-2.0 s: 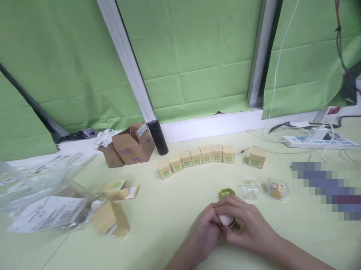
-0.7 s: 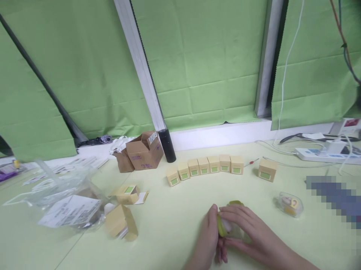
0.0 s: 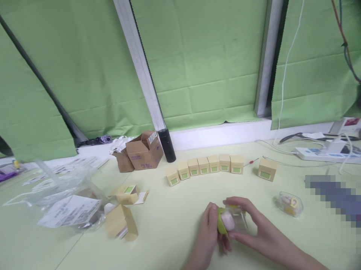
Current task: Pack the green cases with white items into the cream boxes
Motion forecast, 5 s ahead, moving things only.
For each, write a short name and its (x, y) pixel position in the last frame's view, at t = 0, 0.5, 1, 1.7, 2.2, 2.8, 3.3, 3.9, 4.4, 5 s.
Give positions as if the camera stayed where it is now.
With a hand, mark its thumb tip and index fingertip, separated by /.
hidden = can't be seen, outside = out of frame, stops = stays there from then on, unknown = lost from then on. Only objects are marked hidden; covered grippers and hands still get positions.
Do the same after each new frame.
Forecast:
green case lid with yellow loop: (221, 221) (223, 221) (226, 222) (238, 206) (247, 189) (254, 180) (258, 182) (262, 179) (265, 186) (261, 185)
small white item: (228, 221) (229, 221) (234, 223) hidden hidden hidden (251, 188) (252, 182) (253, 185) hidden
clear plastic case shell: (239, 220) (238, 222) (238, 228) (240, 221) (244, 200) (253, 189) (250, 189) (251, 182) (251, 185) (253, 191)
cream box with green label: (121, 223) (121, 223) (121, 223) (123, 224) (214, 202) (219, 190) (230, 198) (220, 194) (216, 195) (227, 197)
left hand: (216, 204)/(224, 220) (216, 206)/(221, 218) (223, 215)/(226, 222) (128, 219)/(128, 213) (215, 211)/(196, 180) (208, 201)/(203, 183) (225, 210)/(218, 191) (218, 203)/(215, 189) (215, 199)/(215, 190) (223, 210)/(215, 193)
right hand: (234, 233)/(225, 206) (231, 230)/(225, 209) (229, 237)/(222, 218) (249, 202)/(226, 199) (249, 190)/(239, 181) (260, 179)/(246, 175) (261, 184)/(246, 177) (261, 178)/(249, 177) (255, 188)/(254, 175) (260, 182)/(250, 175)

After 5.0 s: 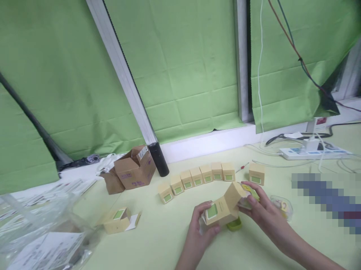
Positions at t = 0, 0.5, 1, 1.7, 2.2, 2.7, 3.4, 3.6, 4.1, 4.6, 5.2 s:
green case lid with yellow loop: (251, 194) (245, 205) hidden hidden hidden (240, 217) (238, 205) hidden hidden hidden hidden
clear plastic case shell: (244, 202) hidden hidden hidden hidden hidden (229, 214) hidden hidden hidden hidden
cream box with green label: (220, 211) (219, 212) (214, 212) (217, 219) (219, 219) (221, 222) (224, 222) (226, 225) (230, 237) (230, 236) (227, 234)
left hand: (218, 226)/(210, 207) (213, 229)/(214, 208) (203, 213)/(198, 198) (204, 216)/(204, 202) (209, 214)/(203, 201) (210, 214)/(219, 207) (209, 213)/(225, 213) (212, 214)/(231, 216) (220, 218)/(242, 233) (217, 216)/(241, 234) (214, 216)/(237, 227)
right hand: (248, 192)/(240, 184) (236, 208)/(232, 193) (235, 216)/(231, 198) (237, 220)/(232, 200) (237, 216)/(234, 199) (235, 219)/(227, 199) (238, 212)/(231, 196) (234, 216)/(225, 211) (236, 223)/(229, 208) (240, 228)/(230, 213) (239, 222)/(228, 212)

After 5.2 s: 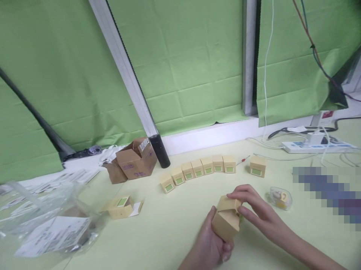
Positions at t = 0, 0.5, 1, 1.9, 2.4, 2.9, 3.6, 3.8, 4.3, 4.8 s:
cream box with green label: (226, 221) (221, 216) (239, 179) (245, 175) stops
green case lid: hidden hidden (236, 211) (236, 211) (238, 210) (225, 193) (237, 201) (237, 201) (239, 206) (245, 217)
clear plastic case shell: (280, 198) (280, 198) (280, 198) (278, 196) (268, 200) (268, 198) (269, 193) stops
small yellow loop strap: (284, 197) (284, 197) hidden hidden hidden hidden (233, 205) (233, 206) (234, 210) (236, 214)
cream box with green label: (120, 207) (120, 207) (120, 207) (198, 217) (193, 230) stops
left hand: (213, 204)/(235, 215) (212, 202)/(229, 210) (181, 200)/(179, 187) (200, 227)/(203, 200) (251, 224)/(244, 205) (231, 199)/(222, 185) (251, 212)/(238, 199) (246, 211)/(240, 197) (237, 205)/(238, 208) (240, 208)/(236, 215)
right hand: (238, 210)/(227, 200) (235, 220)/(227, 217) (241, 182)/(241, 178) (278, 202)/(268, 191) (268, 198)/(270, 199) (248, 194)/(236, 189) (240, 200)/(239, 204) (240, 200)/(238, 202) (241, 204)/(240, 210) (246, 228)/(240, 206)

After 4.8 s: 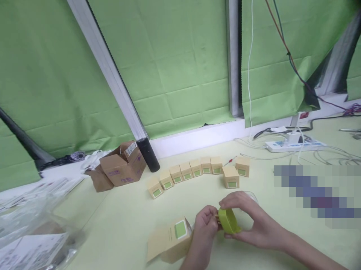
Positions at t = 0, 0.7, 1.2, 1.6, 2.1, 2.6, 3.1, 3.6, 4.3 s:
green case lid: (228, 221) (212, 204) (212, 205) (214, 205) (217, 210) (222, 226) hidden hidden hidden
small white item: hidden (236, 193) (247, 194) (242, 194) (225, 209) (225, 216) (228, 223) (226, 226) (227, 227)
clear plastic case shell: (251, 196) (237, 194) (240, 187) (229, 198) stops
left hand: (222, 212)/(220, 219) (206, 202)/(213, 197) (207, 203)/(212, 197) (208, 203)/(211, 196) (225, 221)/(219, 202) (217, 209)/(224, 206) (221, 220)/(216, 209) (221, 222)/(214, 206) (220, 228)/(215, 209)
right hand: (228, 232)/(222, 210) (235, 184)/(230, 185) (238, 179)/(234, 185) (235, 197)/(231, 186) (225, 216)/(218, 201) (223, 222)/(216, 212) (230, 230)/(217, 228) (228, 231)/(215, 233) (225, 232)/(217, 234)

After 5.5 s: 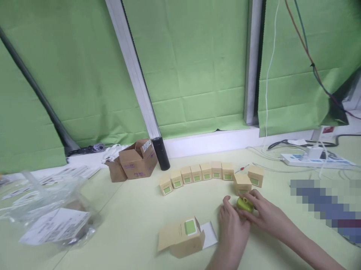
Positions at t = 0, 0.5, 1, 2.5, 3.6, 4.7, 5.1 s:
green case lid: (245, 204) (241, 207) (237, 205) hidden hidden hidden hidden
clear plastic case shell: (243, 212) (237, 211) (232, 209) hidden hidden hidden hidden
cream box with green label: (186, 236) (182, 237) hidden (238, 236) (217, 216) (230, 223) (229, 222)
left hand: (248, 221)/(233, 200) (180, 246)/(166, 219) unknown
right hand: (242, 209)/(238, 198) (241, 214)/(236, 199) (234, 203)/(229, 199) (235, 206)/(229, 209) (229, 258)/(217, 236) (236, 223)/(230, 206) (229, 209)/(223, 208)

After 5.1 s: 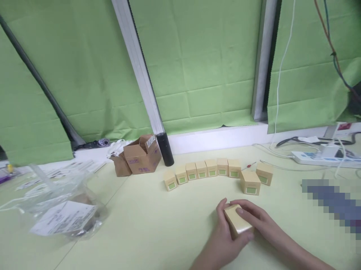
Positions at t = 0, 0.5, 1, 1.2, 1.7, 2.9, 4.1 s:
cream box with green label: (238, 220) (239, 221) (214, 201) (232, 215) (239, 220) (238, 221) (216, 195)
cream box with green label: (264, 174) (264, 174) (264, 174) (264, 174) (264, 174) (264, 174) (261, 182)
left hand: (249, 236)/(228, 201) (248, 235)/(230, 203) (217, 209)/(210, 188) (234, 228)/(221, 196) (242, 236)/(229, 203) unknown
right hand: (239, 207)/(232, 205) (237, 205)/(232, 205) (247, 190)/(242, 179) (235, 203)/(228, 201) (236, 202)/(235, 209) (235, 203)/(231, 209) (270, 186)/(257, 175)

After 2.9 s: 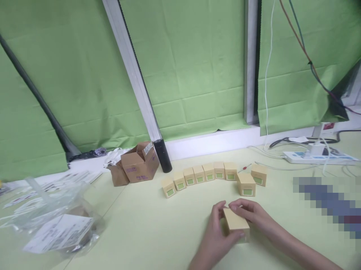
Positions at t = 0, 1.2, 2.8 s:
cream box with green label: (236, 223) (214, 199) (214, 199)
cream box with green label: (259, 175) (256, 183) (238, 195)
cream box with green label: (169, 188) (167, 188) (196, 202)
cream box with green label: (199, 175) (199, 175) (215, 177)
cream box with green label: (209, 173) (209, 173) (226, 176)
cream box with green label: (219, 171) (219, 171) (238, 174)
cream box with green label: (231, 172) (231, 172) (251, 180)
right hand: (231, 205)/(229, 212) (264, 186)/(252, 177) (242, 179)/(234, 163)

